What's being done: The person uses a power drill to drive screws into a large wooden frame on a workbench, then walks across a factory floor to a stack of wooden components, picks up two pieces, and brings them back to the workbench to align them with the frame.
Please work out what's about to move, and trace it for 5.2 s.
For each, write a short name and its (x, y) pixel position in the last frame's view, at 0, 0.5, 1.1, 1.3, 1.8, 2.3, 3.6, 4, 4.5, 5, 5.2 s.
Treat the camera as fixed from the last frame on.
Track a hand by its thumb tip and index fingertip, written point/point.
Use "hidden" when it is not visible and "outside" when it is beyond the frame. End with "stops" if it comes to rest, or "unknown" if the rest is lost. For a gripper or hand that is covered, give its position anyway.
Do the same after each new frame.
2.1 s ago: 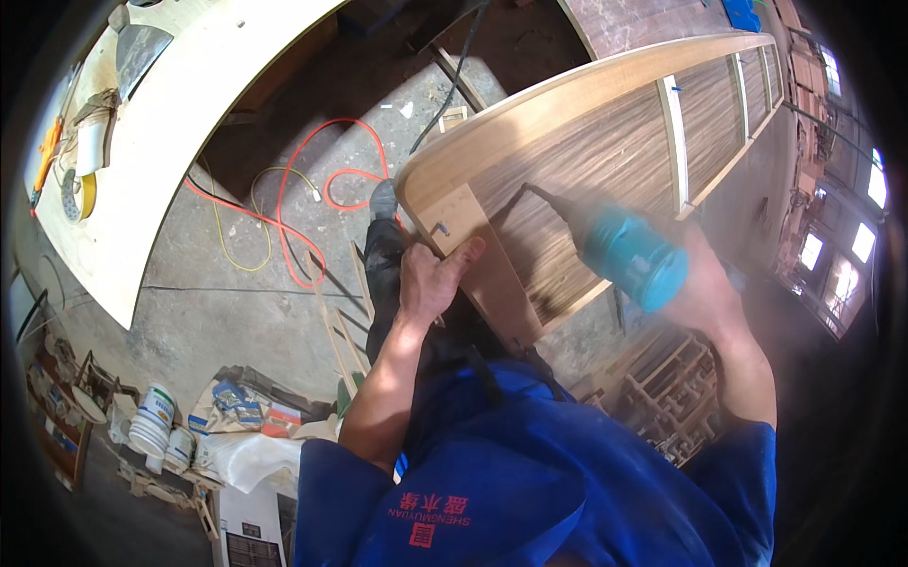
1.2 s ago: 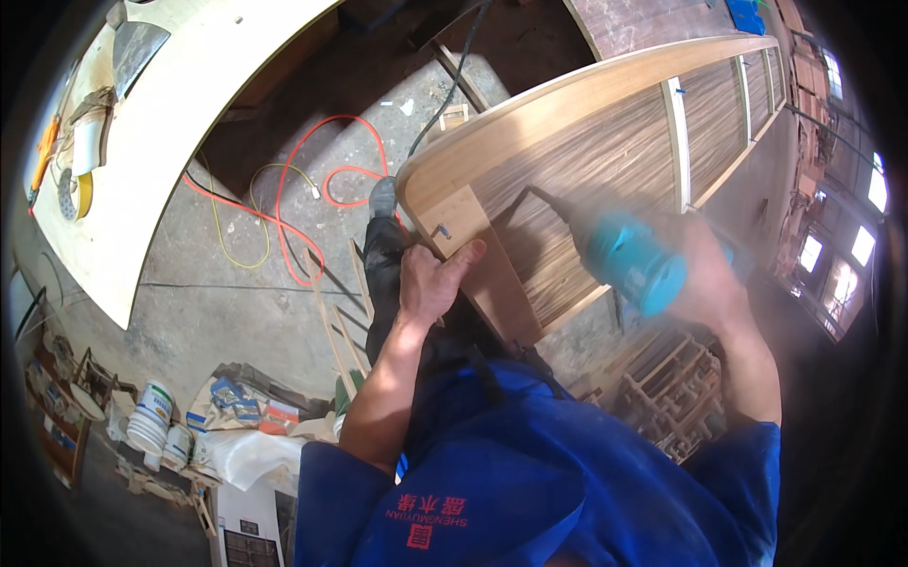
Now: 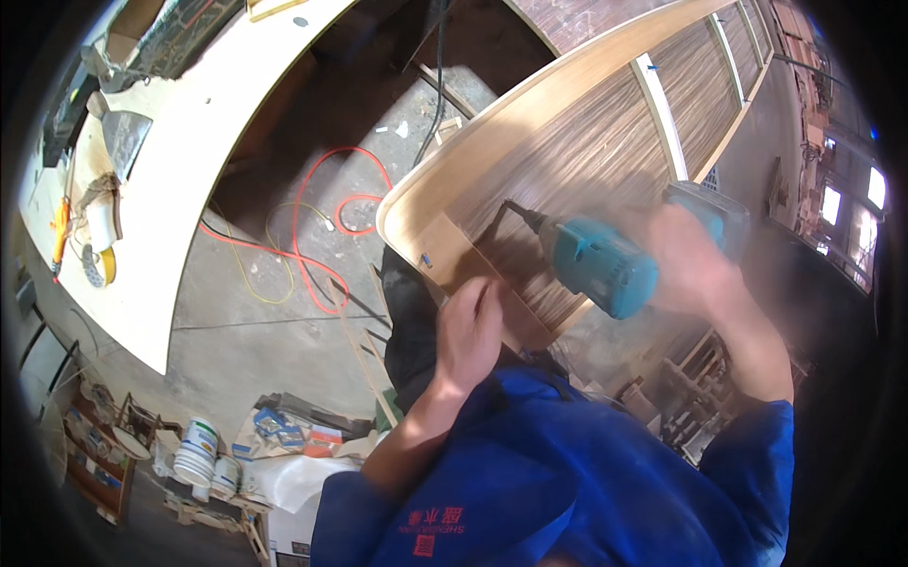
teal cordless power drill: (599, 264) (580, 272) (628, 332) (630, 383) (677, 386) (675, 375) (740, 301) (779, 258) (787, 249) (799, 234) (802, 209)
left hand: (493, 285)/(500, 294) (509, 202)/(552, 212) (514, 238)/(542, 256) (513, 297)/(530, 299) (405, 224)/(421, 226) (399, 217)/(410, 214) (767, 206)/(764, 210) (801, 185)/(796, 188) (807, 193)/(803, 198) (809, 187)/(807, 193) (809, 169)/(806, 174)
right hand: (620, 268)/(609, 231) (614, 249)/(608, 239) (632, 341)/(627, 288) (624, 379)/(613, 339) (633, 381)/(649, 355) (658, 365)/(665, 339) (736, 291)/(735, 281) (780, 256)/(777, 243) (789, 249)/(784, 236) (797, 230)/(797, 225) (800, 207)/(800, 202)

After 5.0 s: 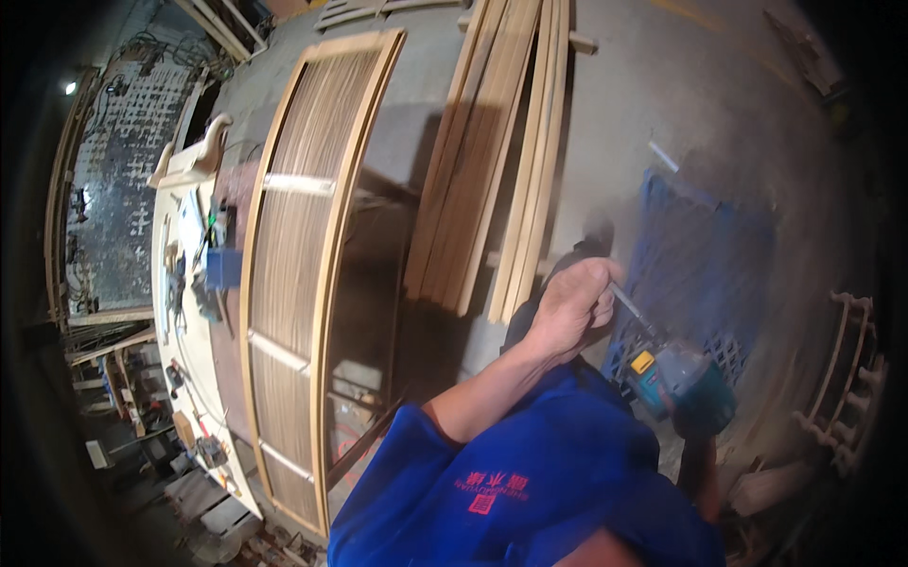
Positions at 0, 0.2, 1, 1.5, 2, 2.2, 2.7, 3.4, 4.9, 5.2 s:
teal cordless power drill: (684, 386) (723, 254) outside outside outside outside outside (259, 13) (276, 63) (276, 64)
left hand: (598, 264)/(618, 278) (630, 144)/(646, 157) outside outside outside outside (259, 29)/(261, 26) (281, 45)/(276, 46) (317, 88)/(310, 93) (315, 77)/(309, 79)
right hand: (664, 387)/(674, 362) (702, 267)/(705, 243) outside outside outside outside outside (263, 6)/(257, 17) (275, 56)/(275, 73) (273, 57)/(274, 74)

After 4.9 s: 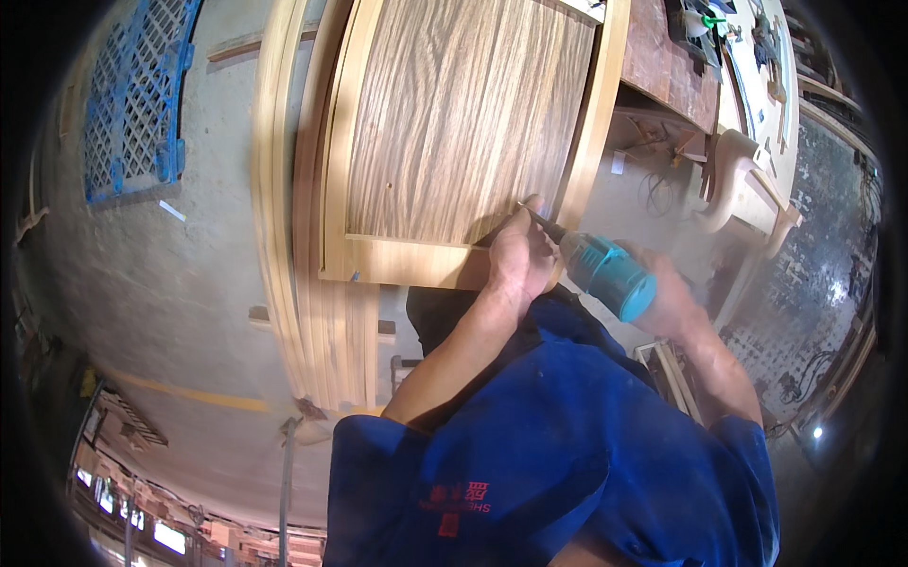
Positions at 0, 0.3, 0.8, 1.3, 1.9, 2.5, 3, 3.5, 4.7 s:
teal cordless power drill: (607, 274) (604, 266) (605, 254) (605, 253) (600, 261) (600, 262) (597, 264) (595, 268) (581, 251)
left hand: (525, 205)/(542, 199) (528, 227)/(542, 226) (453, 269)/(451, 264) (456, 267)/(453, 258) (455, 266)/(452, 260) (455, 266)/(453, 259) (456, 268)/(452, 255) (454, 270)/(446, 254) (523, 200)/(530, 203)
right hand: (608, 292)/(611, 251) (610, 287)/(609, 244) (611, 278)/(607, 241) (612, 278)/(610, 241) (605, 279)/(600, 235) (606, 278)/(599, 235) (608, 267)/(592, 225) (611, 264)/(595, 229) (606, 232)/(602, 224)

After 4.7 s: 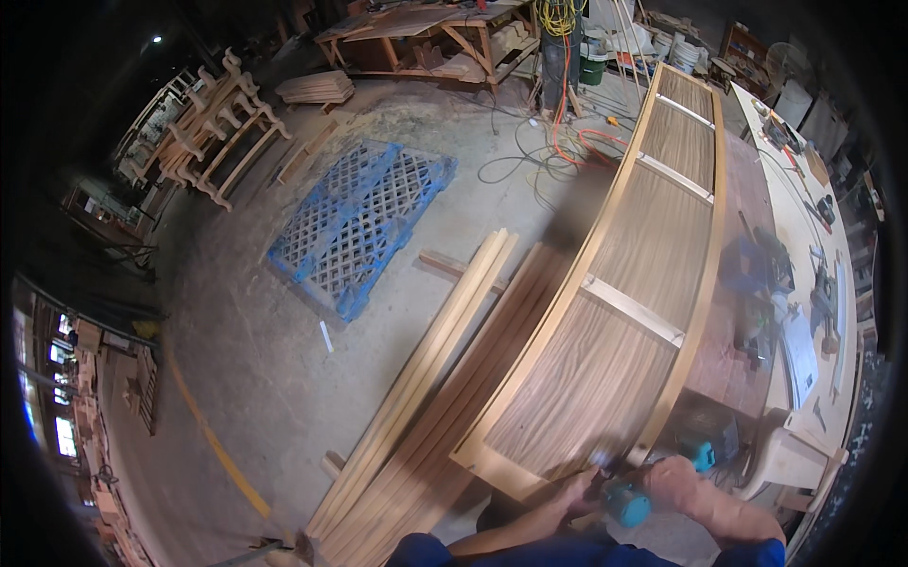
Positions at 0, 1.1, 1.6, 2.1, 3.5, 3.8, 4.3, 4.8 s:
teal cordless power drill: (624, 500) (653, 508) (642, 507) (638, 483) (579, 455) (559, 442) stops
left hand: (599, 469)/(603, 472) (556, 447)/(568, 447) (531, 453)/(544, 451) (518, 458)/(529, 463) (532, 437)/(543, 436) (496, 486)/(483, 484) (503, 464)/(497, 454) (504, 465)/(497, 456)
right hand: (644, 490)/(644, 485) (637, 524)/(639, 505) (619, 522)/(617, 508) (594, 495)/(588, 481) (578, 469)/(578, 441) (565, 455)/(557, 427) (560, 457)/(556, 428) (550, 459)/(550, 431)

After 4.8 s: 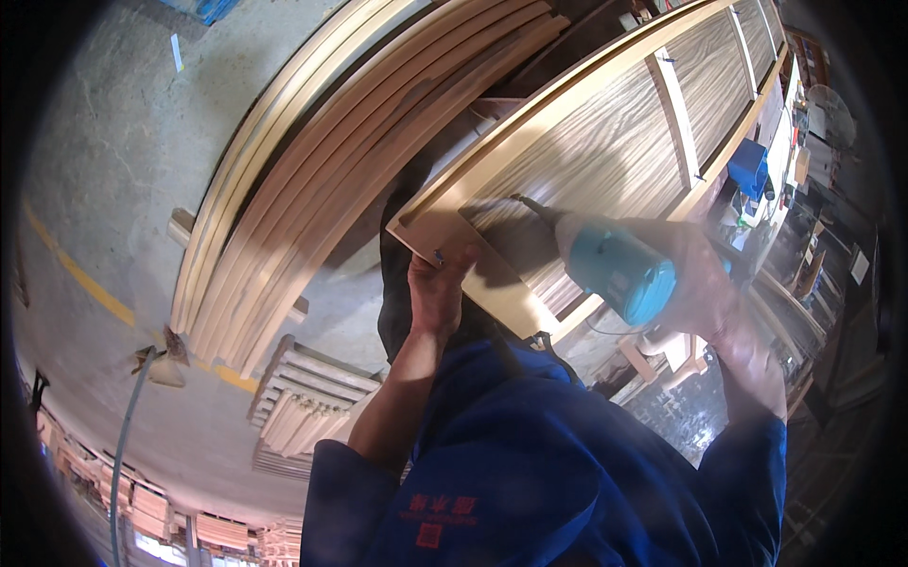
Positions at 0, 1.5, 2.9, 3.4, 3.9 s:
teal cordless power drill: (619, 268) (613, 273) (657, 461) (690, 443) (743, 397)
left hand: (471, 250)/(456, 231) (469, 266)/(451, 253) (655, 397)/(653, 394) (649, 370)/(645, 364) (670, 323)/(668, 316)
right hand: (617, 297)/(609, 241) (621, 273)/(605, 230) (614, 433)/(631, 418) (663, 418)/(669, 414) (728, 373)/(732, 372)

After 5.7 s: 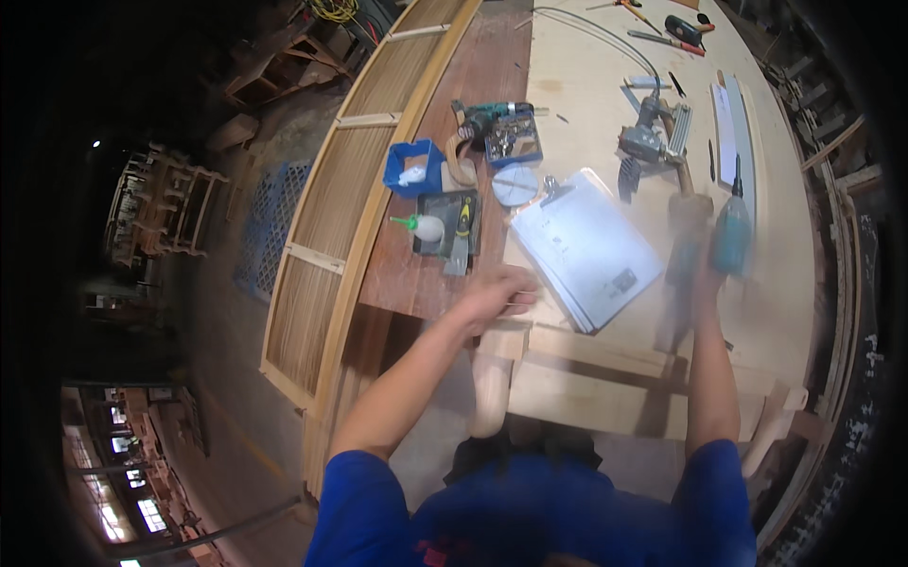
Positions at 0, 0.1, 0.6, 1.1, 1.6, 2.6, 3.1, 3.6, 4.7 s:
teal cordless power drill: (726, 238) (727, 238) (710, 251) stops
left hand: (525, 279)/(529, 278) (497, 295)/(502, 293) (272, 430)/(267, 418) outside outside outside (419, 547)/(425, 545) outside outside
right hand: (704, 236)/(711, 231) (704, 232)/(711, 227) (666, 335)/(688, 320) (364, 372)/(362, 358) (328, 429)/(327, 423) (367, 436)/(372, 433) (302, 445)/(305, 443) (292, 518)/(295, 515) outside

